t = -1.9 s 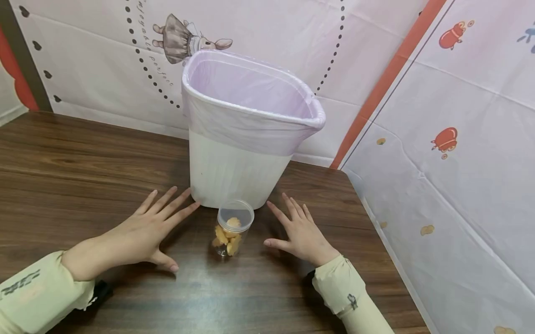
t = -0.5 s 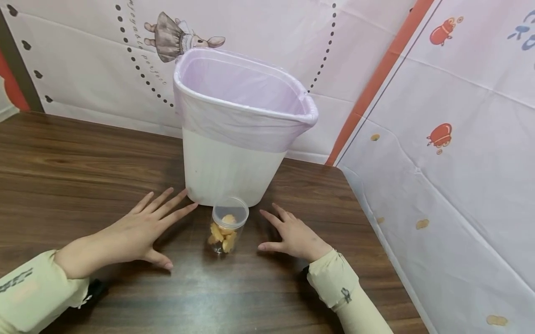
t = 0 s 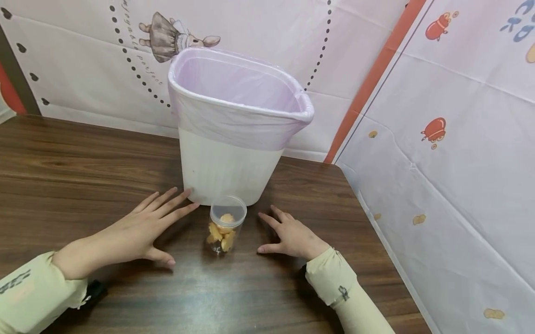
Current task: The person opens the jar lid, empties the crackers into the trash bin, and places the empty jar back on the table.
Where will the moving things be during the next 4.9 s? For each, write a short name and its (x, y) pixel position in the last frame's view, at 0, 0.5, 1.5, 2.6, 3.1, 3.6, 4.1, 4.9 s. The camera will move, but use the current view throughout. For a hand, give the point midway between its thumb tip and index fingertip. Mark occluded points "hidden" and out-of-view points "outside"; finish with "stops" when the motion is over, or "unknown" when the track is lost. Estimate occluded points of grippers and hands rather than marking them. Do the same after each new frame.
left hand: (183, 236) (186, 229) (192, 225) (202, 223) (209, 224) (213, 225) (215, 227) (220, 231)

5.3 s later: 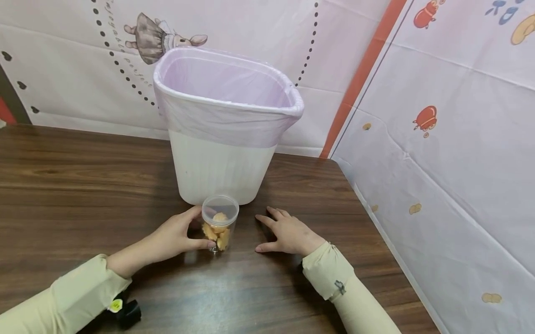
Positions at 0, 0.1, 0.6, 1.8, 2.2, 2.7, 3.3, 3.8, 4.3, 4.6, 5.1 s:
clear plastic jar lid: (220, 209) (219, 209) (222, 208) (233, 210) stops

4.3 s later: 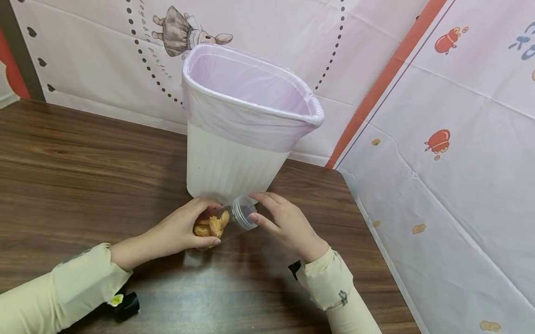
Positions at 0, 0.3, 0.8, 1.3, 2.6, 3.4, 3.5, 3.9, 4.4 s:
right hand: (246, 205) (242, 207) (239, 209) (239, 213) (238, 215) (238, 217) stops

